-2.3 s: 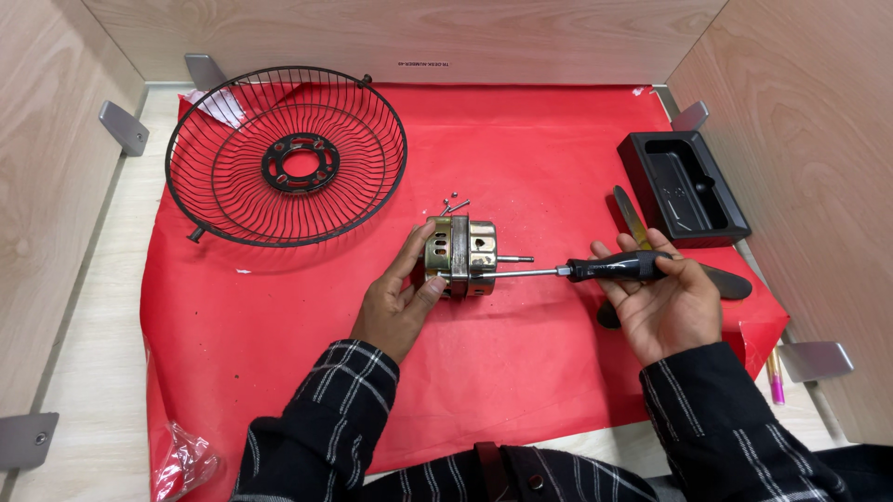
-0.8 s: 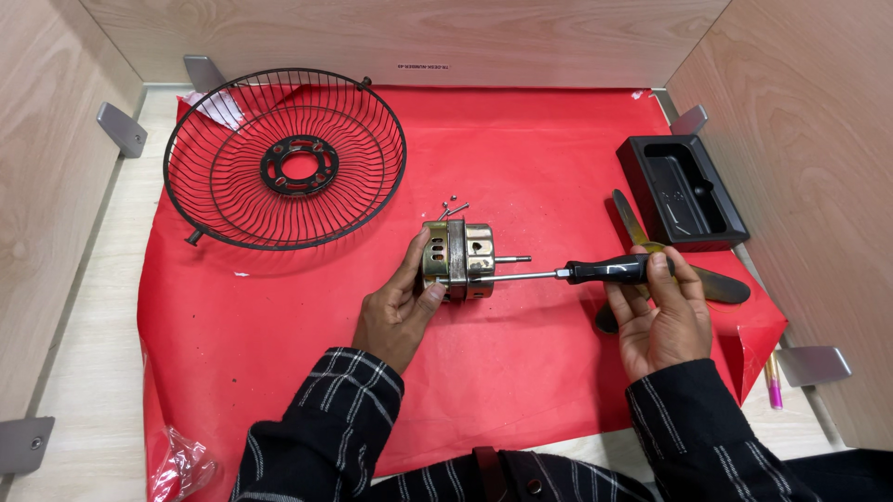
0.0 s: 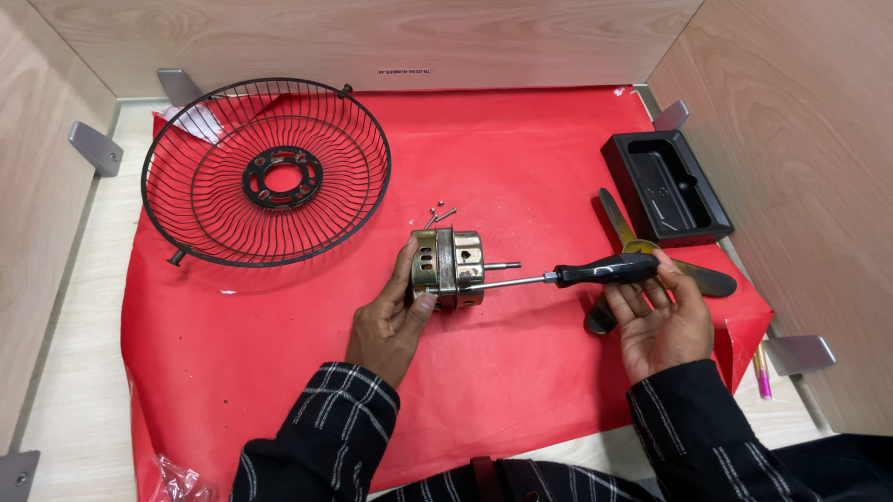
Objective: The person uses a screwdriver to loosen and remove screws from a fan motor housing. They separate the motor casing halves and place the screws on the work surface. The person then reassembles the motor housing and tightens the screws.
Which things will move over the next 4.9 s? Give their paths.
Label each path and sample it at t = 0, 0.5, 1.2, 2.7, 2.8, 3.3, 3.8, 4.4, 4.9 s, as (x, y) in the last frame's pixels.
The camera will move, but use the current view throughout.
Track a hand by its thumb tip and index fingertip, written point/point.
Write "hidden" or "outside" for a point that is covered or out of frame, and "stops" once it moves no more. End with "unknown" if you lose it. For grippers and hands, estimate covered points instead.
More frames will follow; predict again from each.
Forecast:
left hand: (431, 294)/(409, 238) (430, 295)/(409, 241) (430, 291)/(406, 237) (434, 296)/(405, 246) (436, 296)/(407, 246) (434, 300)/(407, 250) (426, 297)/(407, 250) (428, 299)/(406, 253) (428, 301)/(408, 258)
right hand: (668, 266)/(653, 248) (658, 257)/(652, 249) (662, 257)/(647, 239) (648, 243)/(653, 243) (650, 244)/(651, 242) (647, 243)/(653, 235) (664, 245)/(653, 228) stops

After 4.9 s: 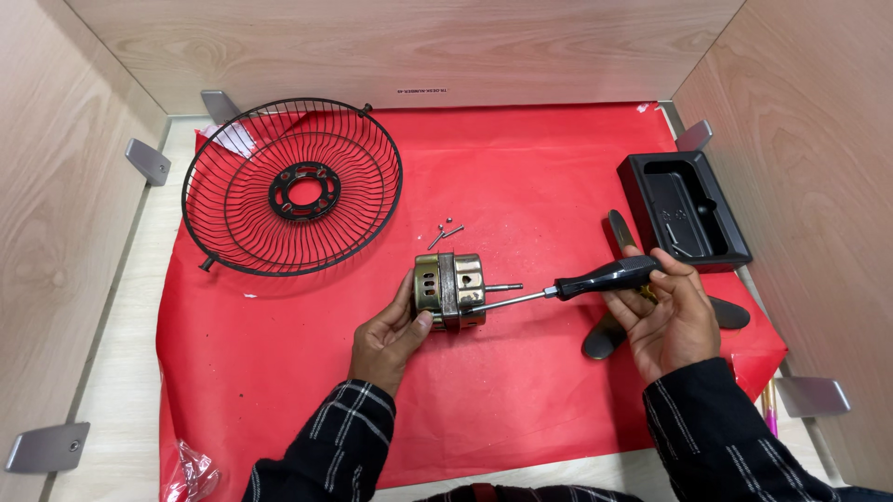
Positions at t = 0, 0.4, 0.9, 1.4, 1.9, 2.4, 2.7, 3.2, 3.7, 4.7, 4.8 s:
right hand: (662, 272)/(658, 250) (652, 261)/(655, 251) (650, 255)/(653, 240) (659, 261)/(657, 241) (651, 246)/(649, 236) (656, 258)/(649, 234) (647, 251)/(653, 236) (653, 250)/(650, 228) (654, 256)/(663, 233) (664, 255)/(656, 233) (662, 251)/(656, 230)

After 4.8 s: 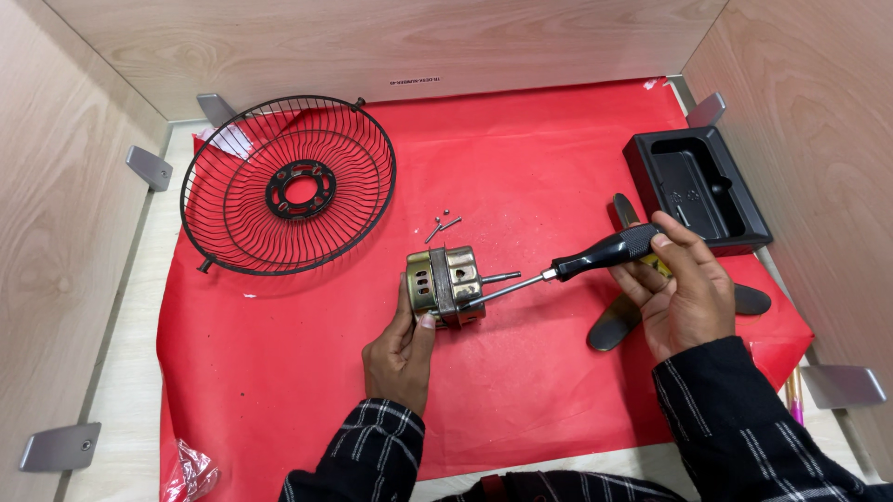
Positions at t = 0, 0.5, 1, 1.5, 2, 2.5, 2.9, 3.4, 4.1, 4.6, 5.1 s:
black-handled screwdriver: (564, 268) (564, 267) (566, 274) (567, 279) (566, 285) stops
right hand: (663, 238)/(657, 216) (660, 241)/(655, 215) (657, 242)/(654, 233) (660, 252)/(658, 231) (656, 259)/(656, 246) (656, 261)/(661, 248) (658, 264)/(662, 247) (657, 264)/(659, 259) (651, 270)/(660, 261) (648, 261)/(664, 264) (658, 277)/(656, 248)

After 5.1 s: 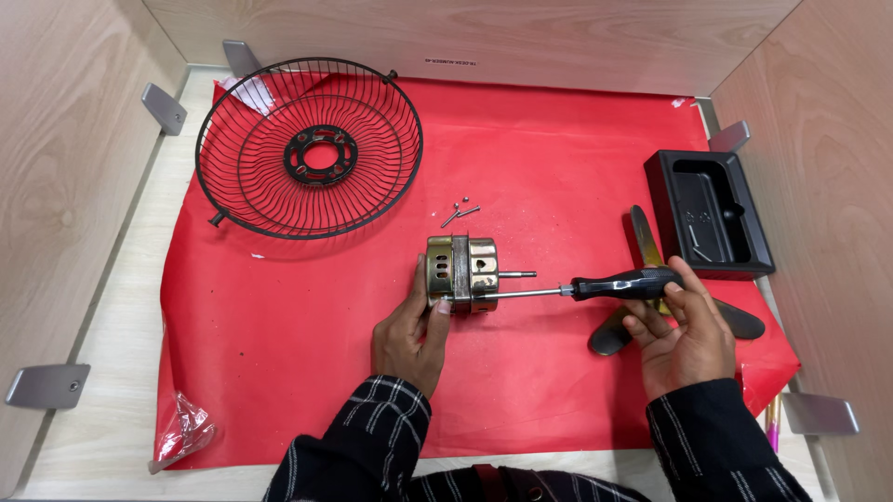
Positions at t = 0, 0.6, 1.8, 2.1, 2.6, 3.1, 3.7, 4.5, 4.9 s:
right hand: (677, 290)/(676, 261) (682, 296)/(678, 271) (681, 289)/(678, 268) (678, 280)/(675, 274) (687, 280)/(687, 261) (684, 283)/(683, 260) (688, 276)/(676, 270) (697, 284)/(687, 265) (689, 286)/(682, 279)

